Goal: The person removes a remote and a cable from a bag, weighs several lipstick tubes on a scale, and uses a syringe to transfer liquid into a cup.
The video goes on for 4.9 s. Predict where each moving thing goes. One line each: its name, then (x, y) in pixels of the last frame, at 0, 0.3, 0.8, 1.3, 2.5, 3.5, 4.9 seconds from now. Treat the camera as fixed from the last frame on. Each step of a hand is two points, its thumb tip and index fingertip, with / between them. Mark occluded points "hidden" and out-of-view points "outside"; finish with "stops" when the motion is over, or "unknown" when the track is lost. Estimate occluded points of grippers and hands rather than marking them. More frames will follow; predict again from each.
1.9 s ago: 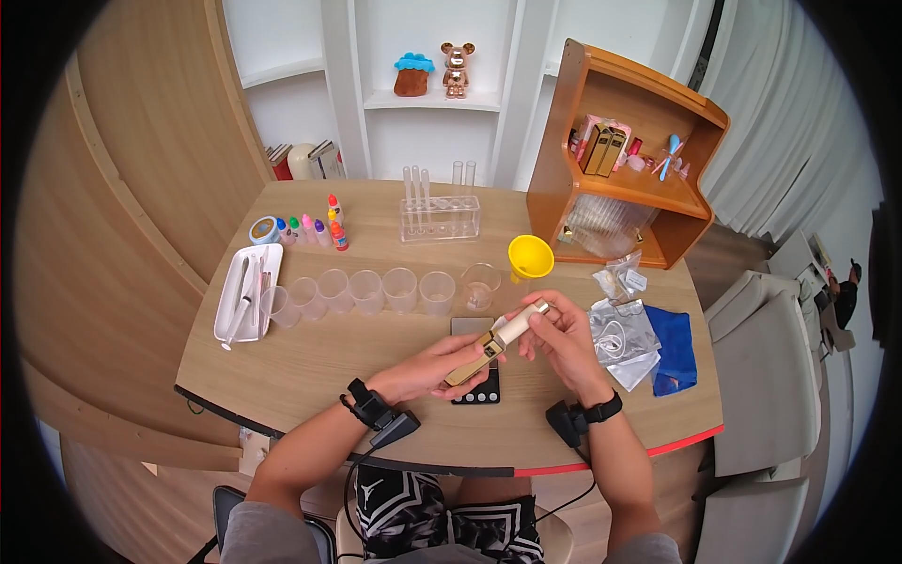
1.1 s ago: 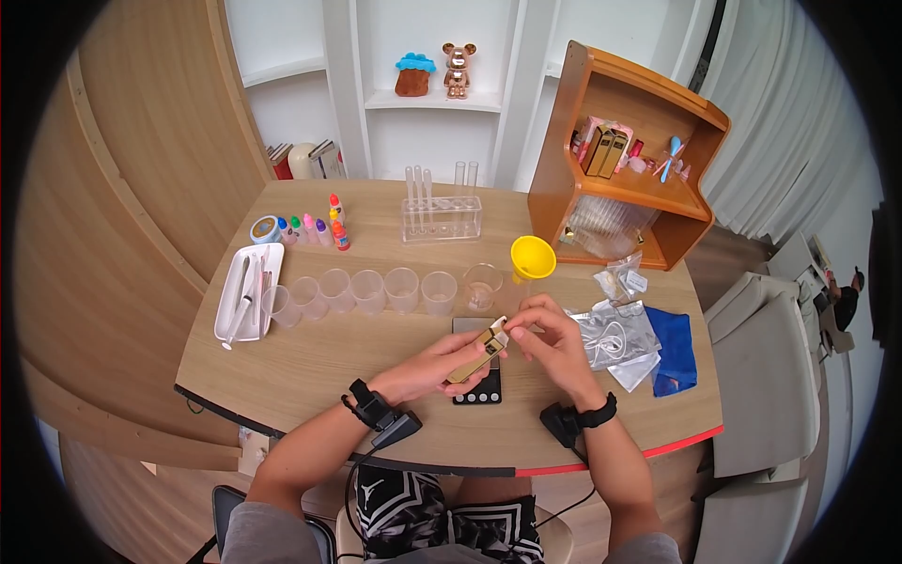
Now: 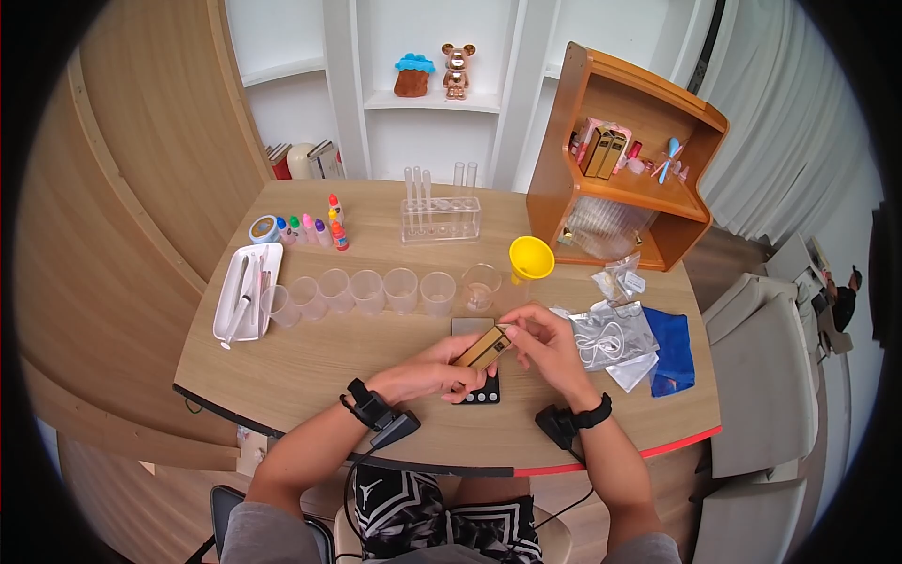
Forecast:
gold lipstick box: (482, 351) (482, 358) (484, 360) (480, 361) (480, 361) (479, 361) (478, 370)
right hand: (508, 331)/(503, 323) (507, 332)/(502, 326) (505, 332)/(503, 328) (505, 336)/(497, 327) (508, 332)/(501, 328) (513, 331)/(504, 325) (508, 352)/(498, 345)

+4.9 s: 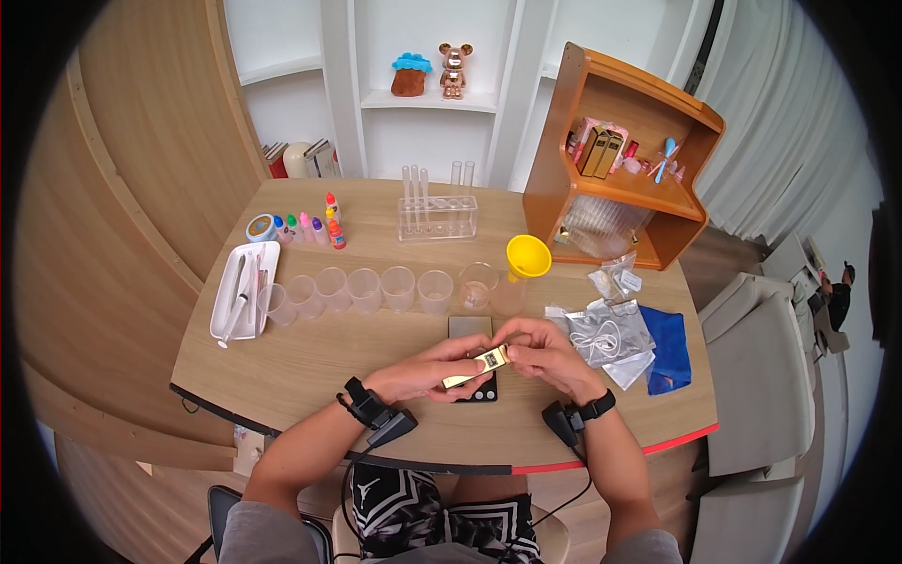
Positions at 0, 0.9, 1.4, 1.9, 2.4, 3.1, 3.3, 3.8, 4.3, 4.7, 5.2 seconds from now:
gold lipstick box: (475, 368) (476, 376) (486, 359) (502, 357) (496, 352) (621, 248) (645, 178) (623, 161) stops
left hand: (487, 363)/(493, 366) (490, 371)/(499, 374) (479, 344)/(496, 343) (485, 365)/(500, 349) (487, 367)/(493, 350) (480, 361)/(487, 355) (480, 362)/(487, 358) stops
right hand: (506, 350)/(496, 343) (500, 358)/(491, 358) (514, 348)/(507, 335) (525, 340)/(511, 321) (512, 332)/(502, 316) (642, 240)/(648, 229) (663, 166)/(671, 162) (631, 153)/(631, 140) (630, 152)/(629, 138) (634, 150)/(636, 138) (651, 238)/(644, 232)

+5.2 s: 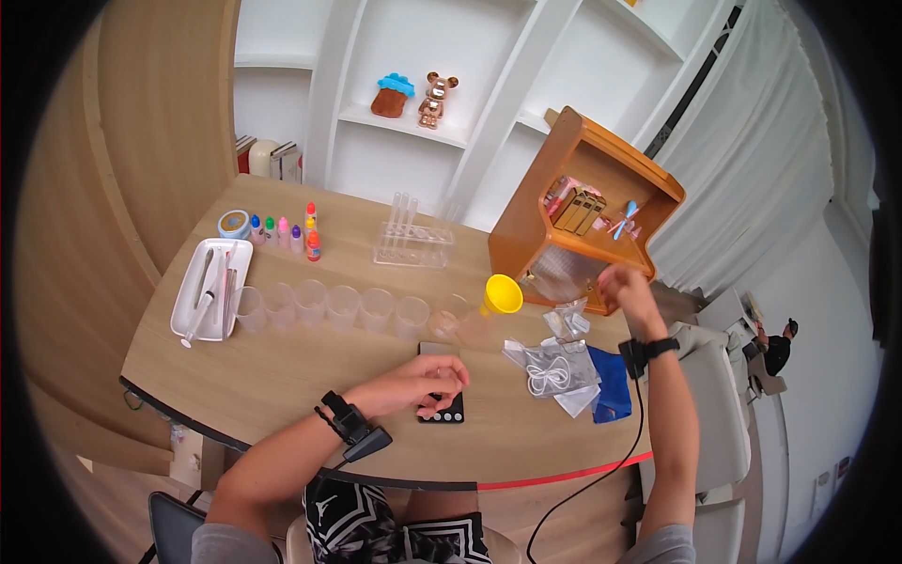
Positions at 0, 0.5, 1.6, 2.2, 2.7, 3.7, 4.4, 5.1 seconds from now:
coiled white cable: (548, 375) (539, 382) (592, 341) stops
silver bag with clear front: (557, 368) (557, 368) (557, 368) (556, 364) (555, 365) (545, 373) (544, 382) (444, 420)
left hand: (460, 387)/(463, 388) (460, 381)/(461, 383) (453, 380)/(457, 375) (455, 381)/(460, 378) (459, 383)/(463, 382) (457, 383)/(461, 381) (458, 383)/(462, 380) (446, 375)/(471, 391)
right hand: (607, 287)/(601, 282) (555, 382)/(553, 362) (608, 352)/(610, 339) (577, 393)/(576, 370) (580, 391)/(581, 379) (570, 384)/(586, 361) (573, 388)/(575, 382) (490, 402)/(493, 395)

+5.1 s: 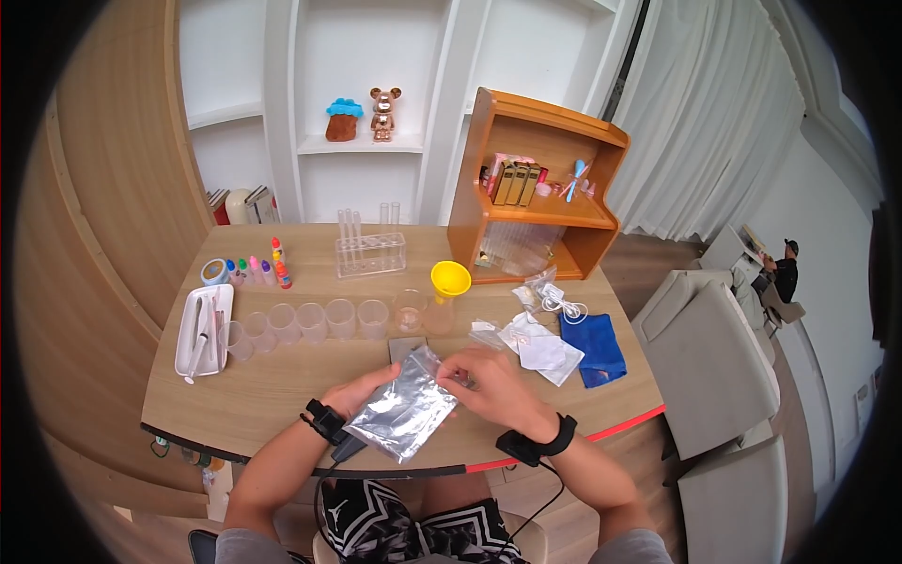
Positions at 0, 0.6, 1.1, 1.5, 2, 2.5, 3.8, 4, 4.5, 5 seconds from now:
silver bag with clear front: (404, 405) (391, 392) (389, 407) (398, 415) (403, 422) (409, 411) (396, 387) (397, 382) stops
sheet of round stickers: (541, 352) (541, 352) (541, 352) (541, 352) (541, 352) (541, 352) (541, 352) (541, 352) (541, 349) (564, 332)
left hand: (399, 363)/(437, 376) (399, 364)/(431, 371) (411, 377)/(436, 373) (419, 395)/(442, 390) (419, 406)/(443, 391) (416, 405)/(440, 398) (406, 374)/(442, 363) (401, 374)/(441, 356) (390, 372)/(435, 357) (391, 374)/(434, 356)
right hand: (444, 382)/(448, 374) (424, 366)/(417, 356) (422, 382)/(411, 376) (427, 390)/(406, 385) (428, 378)/(420, 392) (430, 380)/(415, 381) (474, 322)/(463, 314) (528, 291)/(521, 283) (548, 347)/(555, 329) (574, 324)/(583, 317)

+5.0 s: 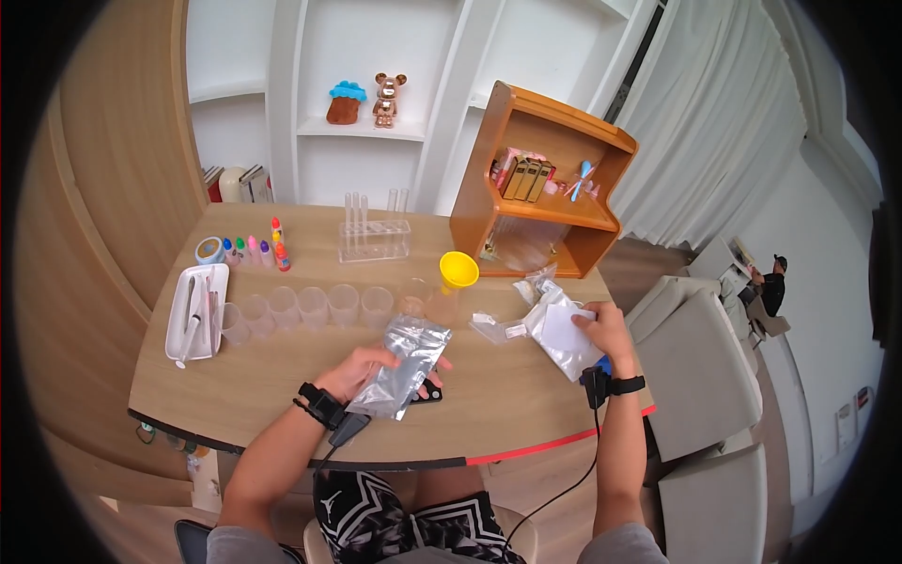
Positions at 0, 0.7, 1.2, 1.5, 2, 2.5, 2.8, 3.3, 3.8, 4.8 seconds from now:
sheet of round stickers: (565, 329) (566, 347) (572, 347) (572, 347) (572, 347) (564, 344) (555, 348) (581, 334) (497, 307) (498, 295)
left hand: (400, 364)/(440, 347) (400, 332)/(439, 345) (399, 330)/(436, 340) (399, 331)/(433, 340) (399, 333)/(435, 350) (396, 333)/(433, 353) (392, 331)/(432, 352) (396, 336)/(434, 349) (394, 337)/(435, 343) (404, 345)/(443, 357)
right hand: (574, 321)/(582, 315) (571, 336)/(580, 323) (497, 337)/(501, 316) (477, 334)/(482, 310) (521, 311)/(522, 303) (566, 338)/(571, 322) (564, 346)/(571, 326) (598, 322)/(603, 315) (532, 301)/(528, 299) (504, 314)/(502, 290)

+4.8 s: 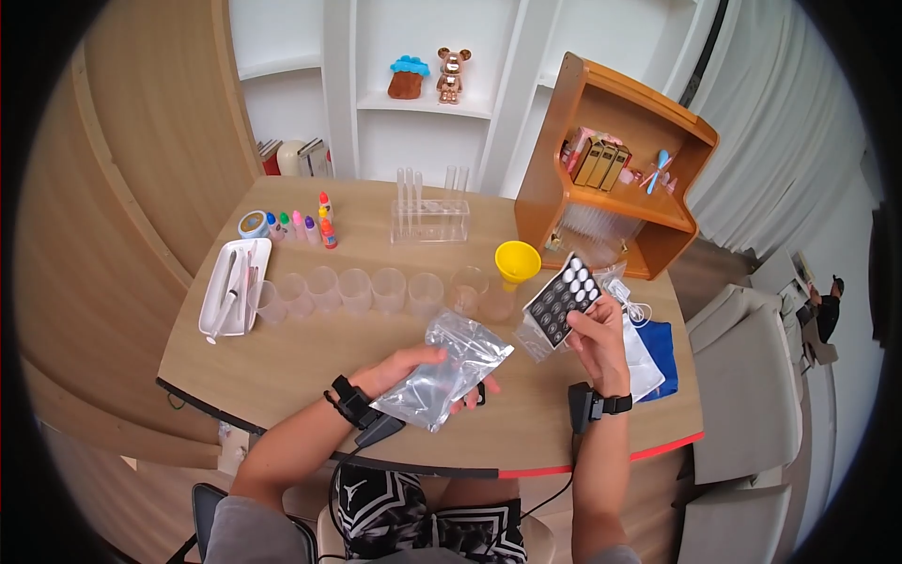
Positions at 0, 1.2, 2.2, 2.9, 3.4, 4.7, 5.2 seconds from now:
silver bag with clear front: (443, 369) (439, 387) (437, 401) (432, 402) (429, 409) (446, 403) (447, 405)
sheet of round stickers: (562, 300) (513, 337) (492, 362) (480, 370) (470, 386) (454, 400) (445, 407)
left hand: (446, 347)/(492, 361) (450, 355)/(496, 385) (452, 358)/(493, 404) (444, 340)/(494, 394) (448, 346)/(493, 411) (458, 356)/(494, 412) (458, 362)/(490, 419)
right hand: (566, 319)/(566, 291) (517, 355)/(516, 321) (508, 362)/(511, 364) (507, 344)/(502, 363) (487, 381)/(478, 379) (484, 405)/(481, 393) (484, 414)/(482, 398)

